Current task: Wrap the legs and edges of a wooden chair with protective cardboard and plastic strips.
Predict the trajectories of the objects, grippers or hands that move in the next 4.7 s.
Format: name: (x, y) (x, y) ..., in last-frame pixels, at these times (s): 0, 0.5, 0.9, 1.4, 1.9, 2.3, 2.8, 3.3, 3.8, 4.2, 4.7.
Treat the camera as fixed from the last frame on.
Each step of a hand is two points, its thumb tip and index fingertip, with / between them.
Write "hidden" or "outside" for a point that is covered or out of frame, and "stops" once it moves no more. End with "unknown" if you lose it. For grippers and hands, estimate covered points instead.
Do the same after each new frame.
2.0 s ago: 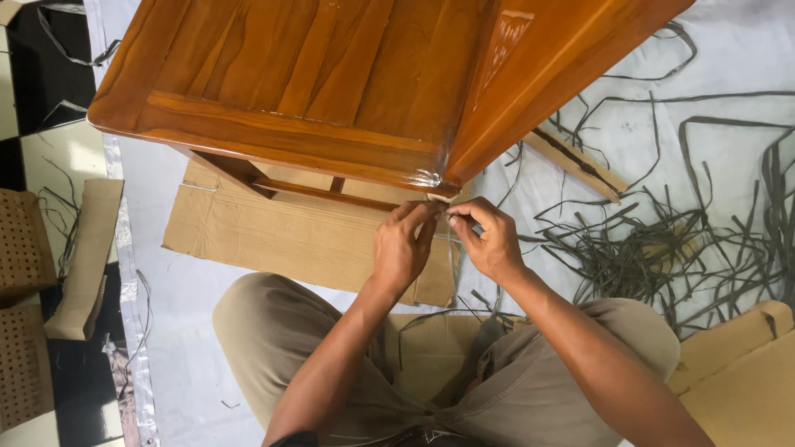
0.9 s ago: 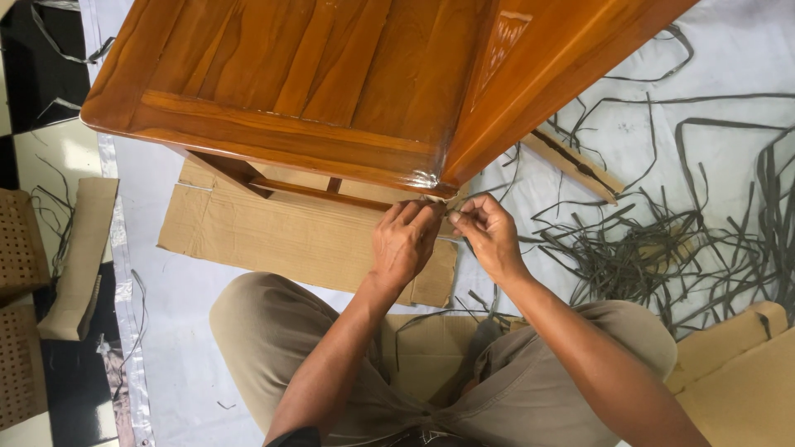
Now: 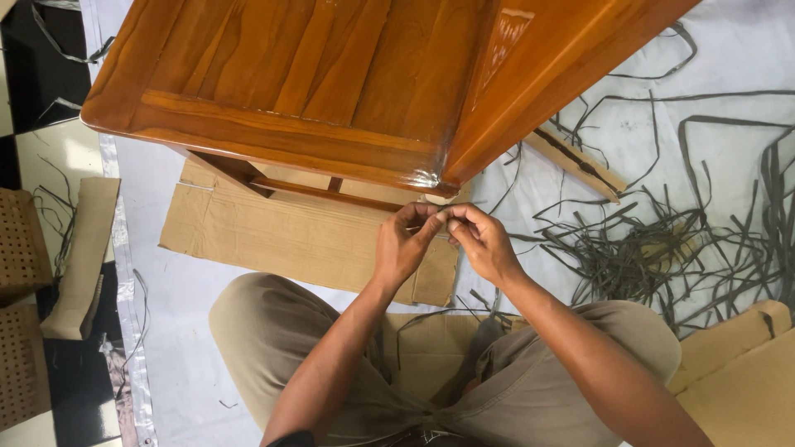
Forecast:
left hand: (444, 218)/(437, 215) (434, 210)/(429, 209) (437, 208)/(431, 205) (446, 209)/(440, 208) (437, 226)/(435, 218) (448, 252)/(448, 242) (449, 273)/(447, 263) (452, 279)/(450, 267) (455, 263)/(454, 251) (480, 247)/(474, 205) (445, 242)/(445, 240)
right hand: (451, 225)/(440, 215) (449, 226)/(449, 216) (461, 219)/(458, 214) (454, 221)/(451, 218) (467, 240)/(462, 237) (483, 258)/(481, 251) (464, 284)/(461, 280) (505, 249)/(501, 241) (495, 222)/(501, 213) (507, 239)/(500, 232) (541, 233)/(542, 230)

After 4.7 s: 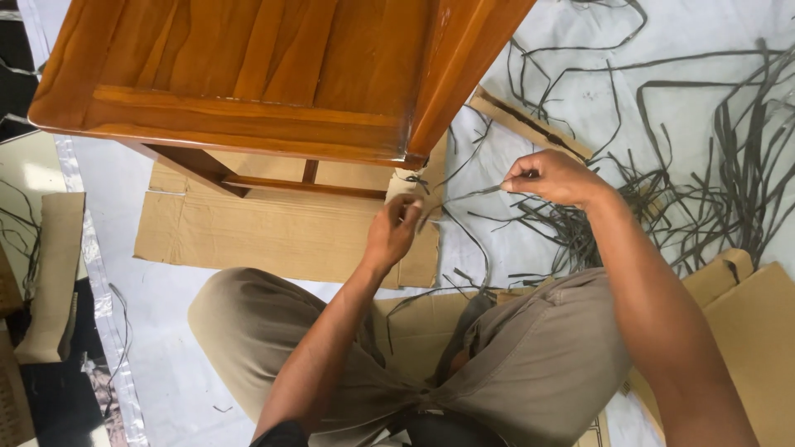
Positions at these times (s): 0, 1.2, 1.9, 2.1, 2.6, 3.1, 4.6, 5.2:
dark plastic strip: (470, 195) (445, 218) (454, 242) (433, 259) (415, 269) (431, 213) (416, 167) (406, 213)
left hand: (418, 205)/(420, 207) (459, 231)/(459, 235) (454, 245)/(450, 247) (430, 262)/(426, 263) (411, 263)/(406, 264) (431, 216)/(430, 216) (368, 192)/(375, 197) (400, 207)/(400, 207)
right hand: (508, 189)/(510, 187) (461, 226)/(459, 218) (523, 148)/(518, 150) (575, 126)/(567, 128) (546, 161)/(557, 129) (443, 210)/(440, 212) (442, 177)/(438, 176) (417, 219)/(415, 217)

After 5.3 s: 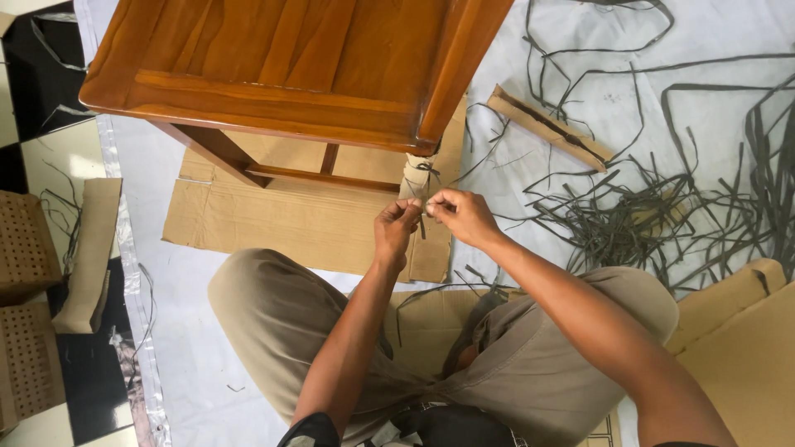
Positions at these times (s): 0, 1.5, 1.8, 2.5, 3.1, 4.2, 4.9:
dark plastic strip: (421, 209) (420, 202) (425, 205) (418, 194) (417, 194) (421, 200) (420, 192)
left hand: (419, 204)/(418, 205) (433, 212)/(432, 209) (429, 219)/(429, 211) (415, 197)/(409, 199) (391, 187)/(415, 193) (417, 210)/(416, 210) (403, 210)/(403, 210)
right hand: (430, 212)/(427, 209) (425, 206)/(425, 202) (430, 200)/(429, 197) (429, 198)/(428, 200) (425, 202)/(426, 195) (435, 199)/(430, 198) (445, 175)/(449, 173)

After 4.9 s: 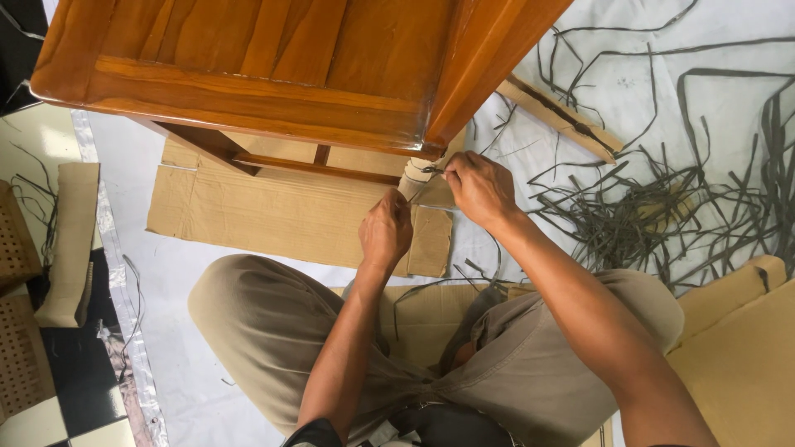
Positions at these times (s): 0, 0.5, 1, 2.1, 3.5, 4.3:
left hand: (403, 208)/(403, 208) (407, 211)/(409, 211) (438, 216)/(438, 212) (438, 213)/(439, 214) (420, 192)/(423, 194) (422, 192)/(426, 192)
right hand: (448, 173)/(452, 171) (453, 171)/(456, 168) (440, 209)/(441, 207) (433, 202)/(431, 194) (433, 195)/(430, 194) (436, 192)/(430, 190)

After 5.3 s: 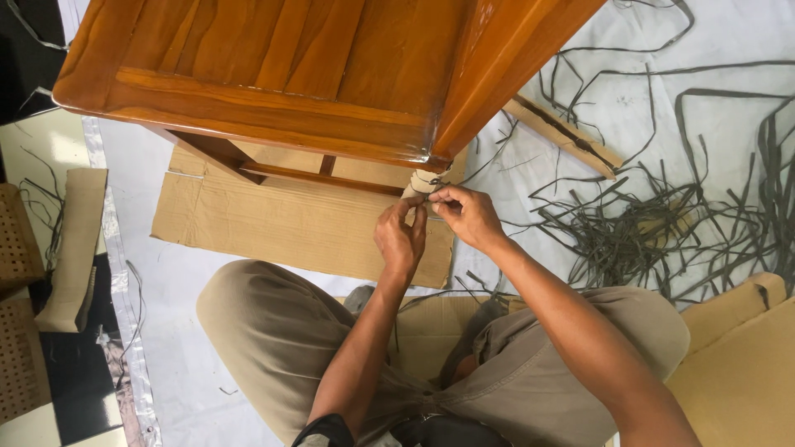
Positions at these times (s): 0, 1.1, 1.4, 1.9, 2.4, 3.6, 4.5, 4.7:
dark plastic strip: (425, 202) (433, 196) (436, 176) stops
dark plastic strip: hidden hidden hidden (507, 204) (507, 204) (434, 201) (419, 166) (418, 171)
left hand: (420, 207)/(422, 203) (421, 212)/(419, 206) (439, 244)/(436, 240) (442, 272)/(441, 267) (443, 269)/(441, 265) (396, 191)/(397, 190) (406, 175)/(408, 169) (400, 184)/(398, 185)
right hand: (436, 210)/(433, 202) (457, 212)/(457, 210) (492, 215)/(484, 212) (487, 245)/(487, 237) (516, 221)/(519, 213) (477, 219)/(477, 215) (447, 175)/(444, 174) (449, 181)/(448, 179)

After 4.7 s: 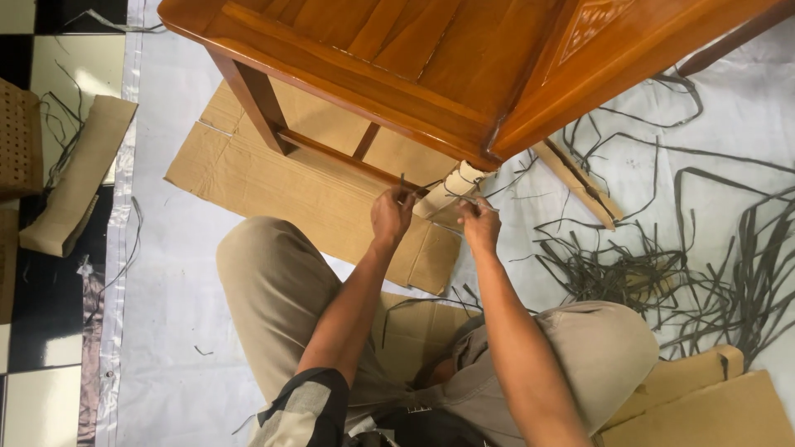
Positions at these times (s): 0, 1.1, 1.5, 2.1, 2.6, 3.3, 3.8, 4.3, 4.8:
dark plastic strip: (430, 186) (436, 236) (439, 227) (435, 227) (435, 222) (437, 220) (436, 225) (436, 214) (435, 213)
left hand: (414, 196)/(411, 196) (442, 222)/(440, 223) (442, 225)/(440, 224) (435, 232)/(434, 231) (431, 218)/(434, 219) (438, 230)/(440, 218) (434, 232)/(430, 231) (424, 221)/(420, 225) (417, 220)/(416, 222)
right hand: (462, 204)/(460, 203) (438, 242)/(436, 237) (444, 238)/(444, 227) (450, 237)/(438, 224) (443, 232)/(441, 228) (444, 230)/(442, 225) (445, 233)/(443, 226) (459, 221)/(460, 218) (459, 224)/(459, 222)

